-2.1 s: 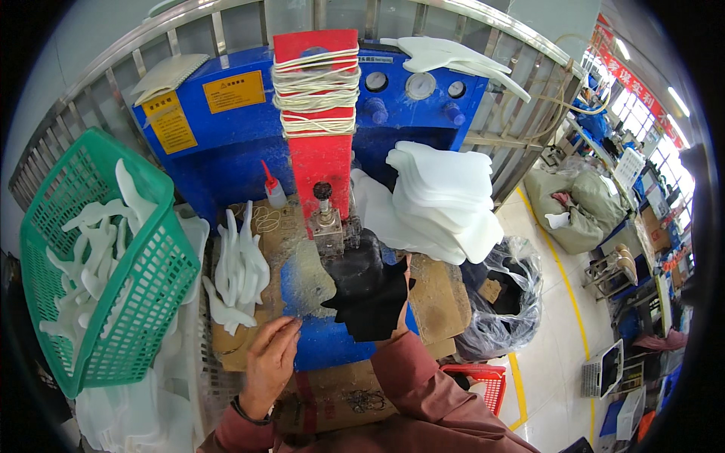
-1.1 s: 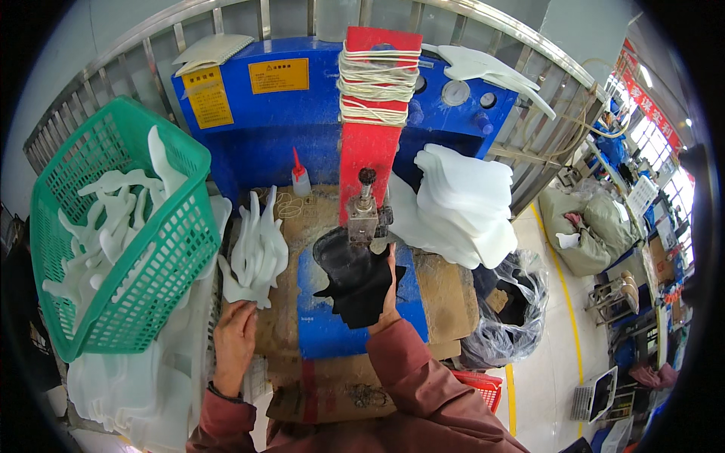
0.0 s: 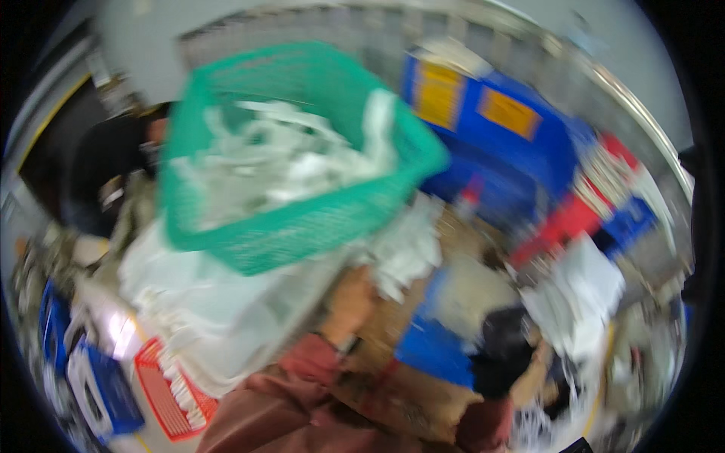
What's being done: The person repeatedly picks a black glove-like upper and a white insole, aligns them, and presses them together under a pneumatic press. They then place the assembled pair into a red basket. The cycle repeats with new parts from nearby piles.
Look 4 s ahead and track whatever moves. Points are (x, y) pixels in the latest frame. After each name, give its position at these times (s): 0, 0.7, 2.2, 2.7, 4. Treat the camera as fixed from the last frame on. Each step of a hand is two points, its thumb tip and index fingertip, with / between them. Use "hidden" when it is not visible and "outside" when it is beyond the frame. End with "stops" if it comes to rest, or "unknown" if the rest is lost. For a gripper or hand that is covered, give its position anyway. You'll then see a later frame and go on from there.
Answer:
black fabric shoe upper: hidden (522, 396) (512, 386) (506, 418) (492, 430)
left hand: (370, 285)/(369, 268) (405, 300)/(409, 290) (464, 430)/(487, 413) (486, 440)/(492, 437) (497, 425)/(499, 424)

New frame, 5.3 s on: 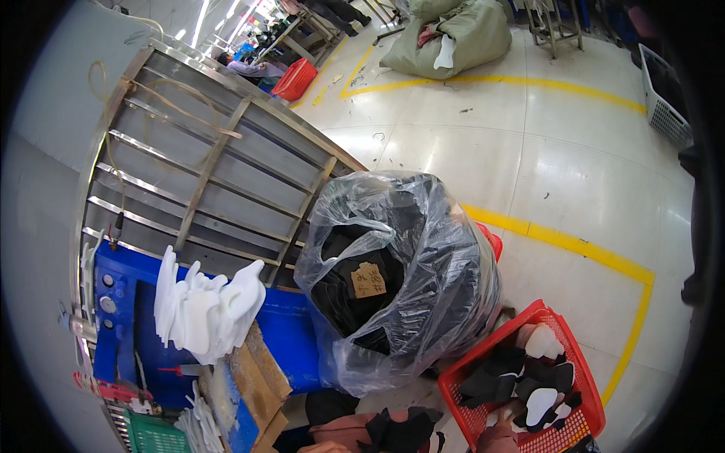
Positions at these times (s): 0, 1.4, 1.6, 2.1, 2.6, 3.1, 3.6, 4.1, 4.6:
black fabric shoe upper: (399, 430) (405, 430) (406, 431) (401, 437) outside outside outside outside outside
stack of rounded white foam pads: hidden hidden hidden hidden (515, 396) outside outside outside (226, 452)
left hand: outside/(339, 451) outside outside outside outside outside outside outside outside

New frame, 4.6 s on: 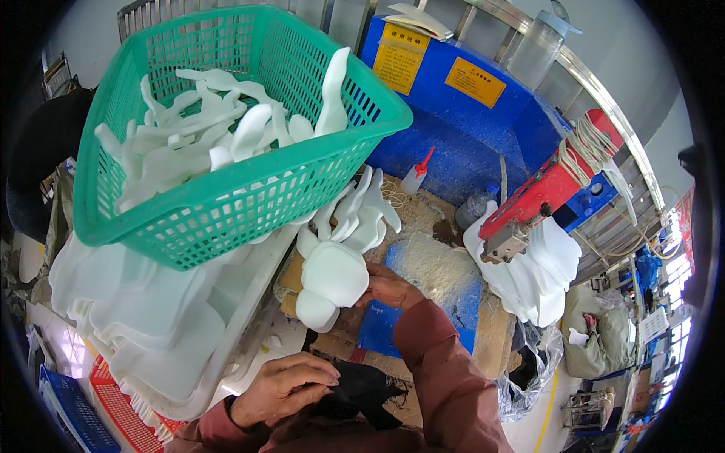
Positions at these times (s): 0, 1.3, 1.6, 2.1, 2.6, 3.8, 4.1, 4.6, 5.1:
black fabric shoe upper: (360, 392) (460, 385) (467, 368) (460, 360) (436, 340) (372, 280) stops
stack of rounded white foam pads: (331, 283) (340, 293) (340, 293) (340, 293) (340, 293) (326, 299) stops
left hand: (326, 390)/(331, 381) (446, 431)/(457, 427) (442, 421)/(449, 416) (448, 416)/(453, 409) (359, 348)/(363, 335) (324, 311)/(318, 290) (340, 371)/(347, 355) (312, 367)/(322, 358) (309, 356)/(313, 342)
right hand: (352, 278)/(343, 268) (422, 408)/(455, 376) (489, 375)/(458, 352) (492, 353)/(458, 331) (485, 328)/(443, 306) (347, 281)/(349, 257) (360, 271)/(355, 253) (382, 262)/(360, 249) (391, 259)/(366, 249)

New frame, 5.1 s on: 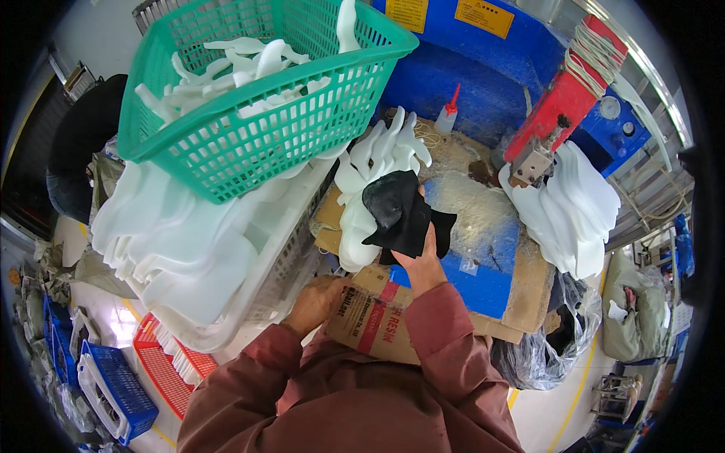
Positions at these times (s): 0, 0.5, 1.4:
black fabric shoe upper: (402, 214) (402, 216) (437, 227)
left hand: (342, 295)/(347, 279) (336, 272)/(340, 270) (331, 263)/(334, 253)
right hand: (421, 191)/(398, 183) (424, 190)/(398, 183) (487, 209)/(437, 186)

